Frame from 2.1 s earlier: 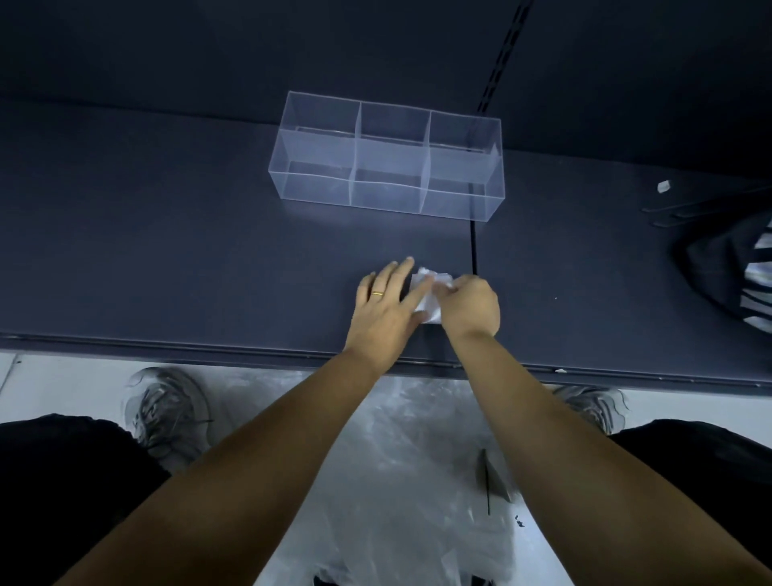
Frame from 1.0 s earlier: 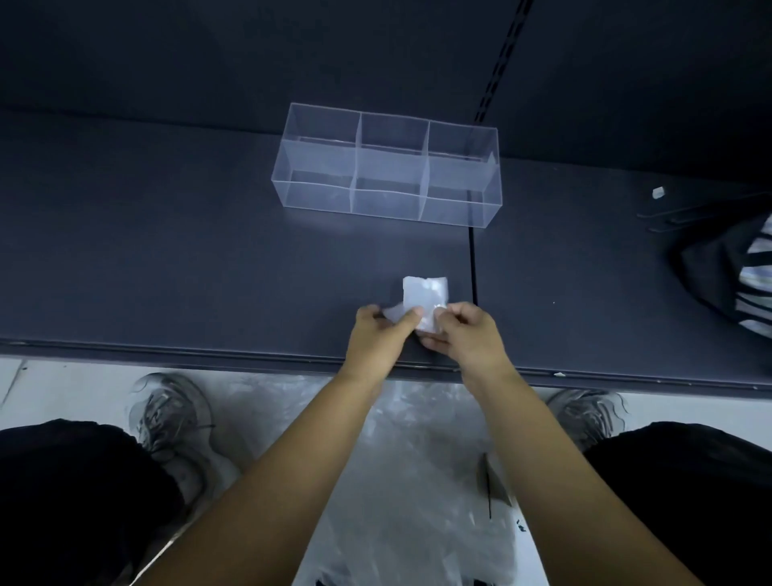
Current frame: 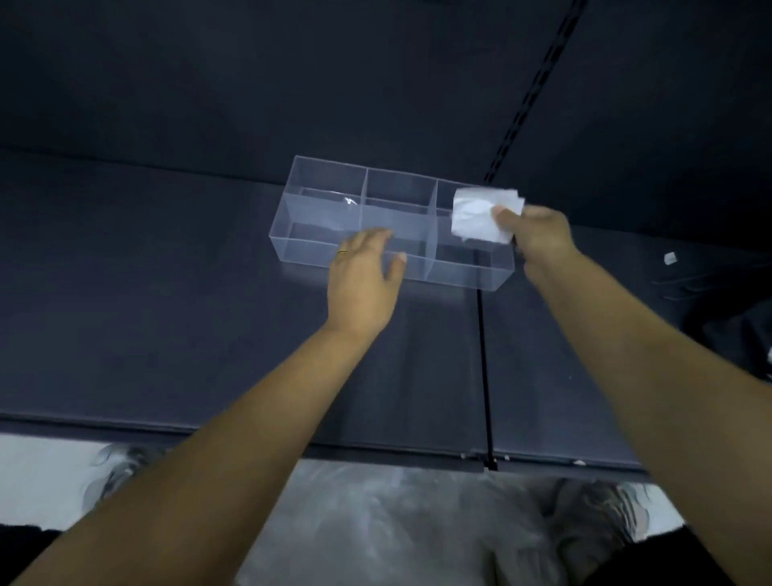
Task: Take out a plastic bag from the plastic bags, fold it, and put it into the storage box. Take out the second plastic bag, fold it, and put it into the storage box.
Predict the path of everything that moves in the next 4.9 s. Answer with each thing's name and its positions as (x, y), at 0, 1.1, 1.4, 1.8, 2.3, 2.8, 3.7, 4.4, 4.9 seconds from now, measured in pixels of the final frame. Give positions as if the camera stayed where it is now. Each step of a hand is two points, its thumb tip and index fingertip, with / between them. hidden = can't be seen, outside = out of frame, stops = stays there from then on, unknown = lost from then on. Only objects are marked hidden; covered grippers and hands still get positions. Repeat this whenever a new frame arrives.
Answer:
translucent plastic bag: (485, 214) (474, 229) stops
translucent plastic bag: hidden hidden hidden outside (451, 466) (481, 540) (474, 462) (425, 414) (422, 436)
left hand: (397, 251)/(387, 228) (384, 331)/(371, 288) (337, 421)/(320, 372) (339, 429)/(321, 384) (370, 388)/(360, 418) (367, 544)/(343, 567) (456, 434)/(441, 436) (346, 343)/(355, 364) (387, 347)/(356, 301)
right hand: (492, 210)/(495, 213) (504, 259)/(498, 269) outside/(386, 527) (398, 532)/(409, 556) (552, 381)/(505, 379) (507, 463)/(509, 456) (442, 466)/(429, 482) (532, 383)/(537, 408) (464, 334)/(463, 337)

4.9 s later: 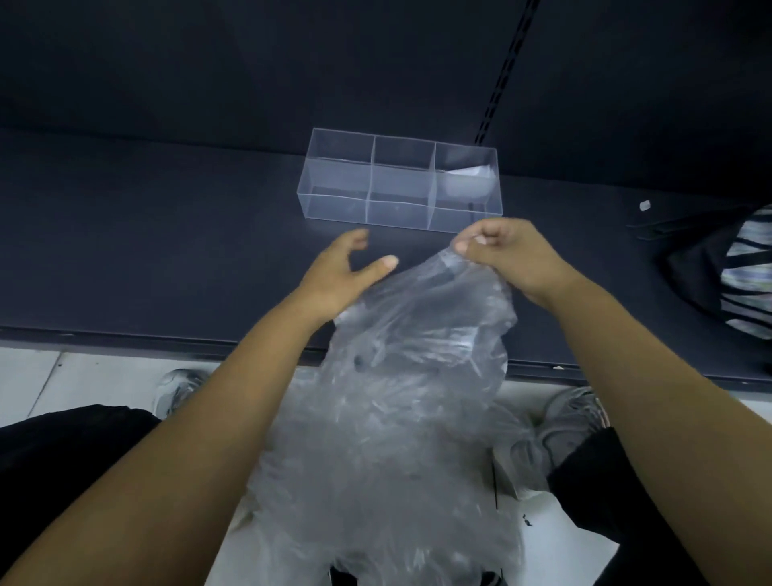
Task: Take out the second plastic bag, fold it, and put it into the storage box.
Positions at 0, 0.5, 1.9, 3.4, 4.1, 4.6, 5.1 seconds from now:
translucent plastic bag: (425, 326) (385, 303) (368, 287) (390, 293) (395, 293) (387, 294) (399, 300)
left hand: (395, 258)/(370, 232) (361, 246)/(360, 261) (316, 315)/(310, 328) (331, 332)/(328, 342) (349, 314)/(337, 277) (360, 284)/(347, 252) (367, 277)/(353, 241)
right hand: (454, 247)/(453, 248) (451, 273)/(440, 264) (420, 346)/(425, 337) (519, 318)/(517, 326) (353, 313)/(365, 281) (403, 269)/(420, 239) (475, 269)/(501, 244)

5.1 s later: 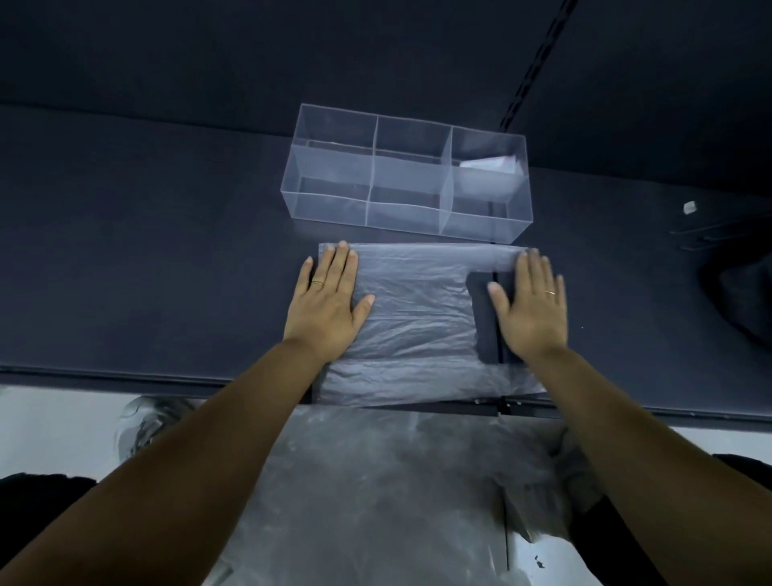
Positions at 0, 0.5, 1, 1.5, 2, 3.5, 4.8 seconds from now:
translucent plastic bag: (404, 320) (390, 329) (381, 315) (379, 287) (379, 288) (399, 295) (411, 319)
left hand: (368, 294)/(350, 249) (325, 405)/(347, 372) (327, 337)/(334, 342) (305, 247)/(297, 273) (346, 300)/(337, 259) (365, 324)/(371, 323) (416, 357)/(386, 311)
right hand: (495, 284)/(525, 254) (388, 438)/(394, 378) (488, 359)/(489, 365) (508, 261)/(501, 261) (507, 254)/(508, 255) (446, 324)/(447, 325) (441, 306)/(452, 320)

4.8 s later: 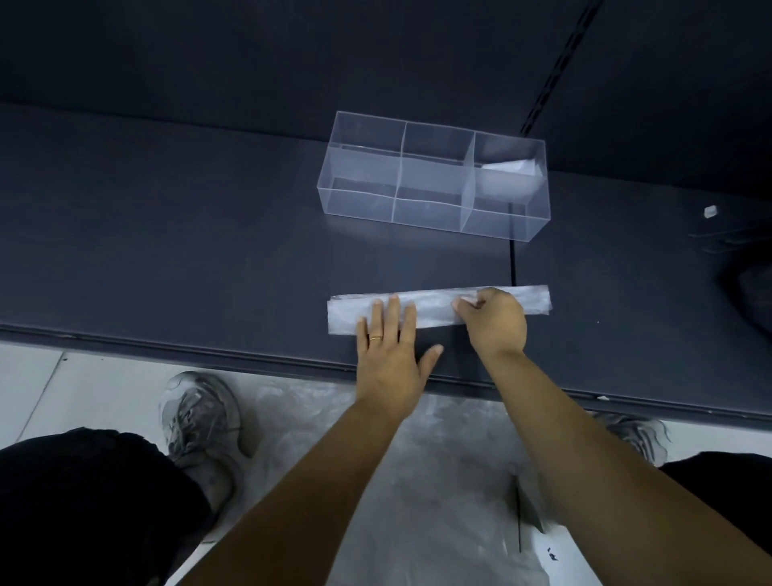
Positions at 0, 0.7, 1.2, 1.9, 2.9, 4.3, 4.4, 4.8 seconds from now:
translucent plastic bag: (432, 308) (437, 308) (436, 328) (413, 309) (408, 310) (405, 294) (406, 295) (448, 277)
left hand: (436, 342)/(408, 299) (441, 351)/(415, 302) (508, 390)/(475, 322) (429, 317)/(439, 323) (421, 341)/(428, 330) (412, 317)/(384, 269) (413, 322)/(382, 273) (448, 248)/(443, 251)
right hand: (460, 297)/(470, 311) (516, 307)/(525, 311) (517, 365)/(526, 365) (452, 357)/(446, 343) (443, 327)/(442, 322) (416, 304)/(421, 307) (413, 302)/(420, 299) (455, 274)/(457, 247)

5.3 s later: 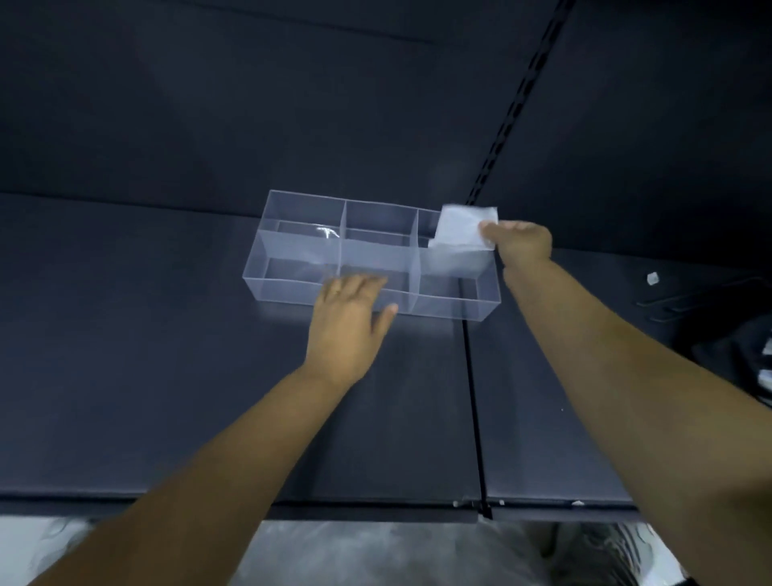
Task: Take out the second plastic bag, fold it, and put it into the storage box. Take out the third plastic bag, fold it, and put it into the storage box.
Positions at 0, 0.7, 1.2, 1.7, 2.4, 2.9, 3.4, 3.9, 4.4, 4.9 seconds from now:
translucent plastic bag: (464, 227) (450, 245) stops
translucent plastic bag: hidden hidden hidden outside (422, 485) (425, 493) (411, 532) (401, 494) (399, 496) (376, 465)
left hand: (389, 302)/(381, 275) (402, 352)/(386, 298) (324, 492)/(306, 435) (329, 512)/(305, 447) (316, 426)/(324, 447) (367, 446)/(367, 414) (388, 491)/(385, 497) (322, 437)/(323, 458) (277, 416)/(250, 407) (341, 361)/(338, 369)
right hand: (482, 224)/(493, 228) (483, 242)/(522, 242) outside/(386, 552) outside (503, 454)/(482, 415) (429, 483)/(415, 484) (504, 507)/(507, 417) (474, 451)/(470, 467) (499, 399)/(507, 421) (464, 466)/(457, 446)

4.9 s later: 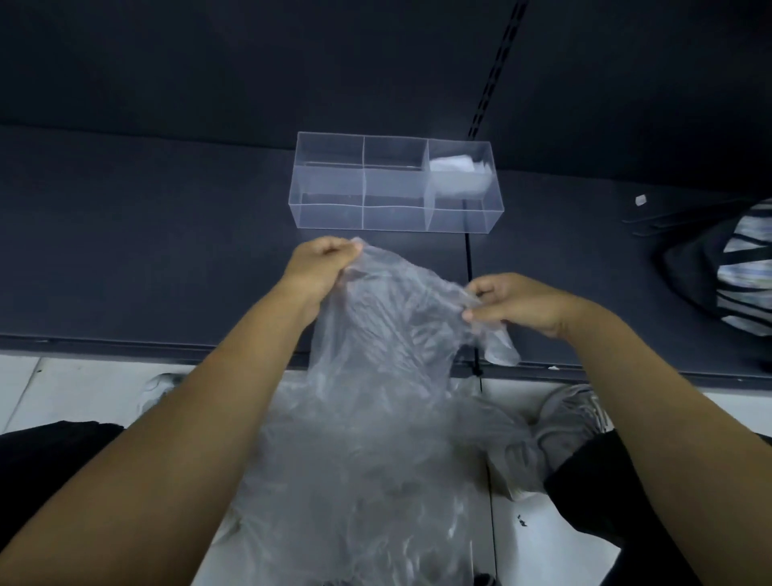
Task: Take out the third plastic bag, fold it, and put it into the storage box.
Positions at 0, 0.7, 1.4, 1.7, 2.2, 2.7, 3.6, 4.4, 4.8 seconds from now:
translucent plastic bag: (392, 320) (361, 329) (376, 294) (367, 298) (375, 310) (388, 303) (390, 299) (386, 300) (383, 301)
left hand: (365, 241)/(362, 251) (309, 259)/(313, 266) (306, 217)/(303, 221) (300, 266)/(310, 282) (335, 346)/(333, 351) (329, 352)/(349, 383) (322, 321)/(322, 336) (340, 312)/(323, 273) (352, 307)/(324, 269)
right hand: (459, 319)/(454, 310) (460, 307)/(461, 307) (512, 232)/(515, 219) (510, 283)/(506, 307) (476, 350)/(473, 354) (513, 336)/(509, 349) (523, 338)/(518, 341) (345, 313)/(347, 284) (444, 296)/(474, 269)

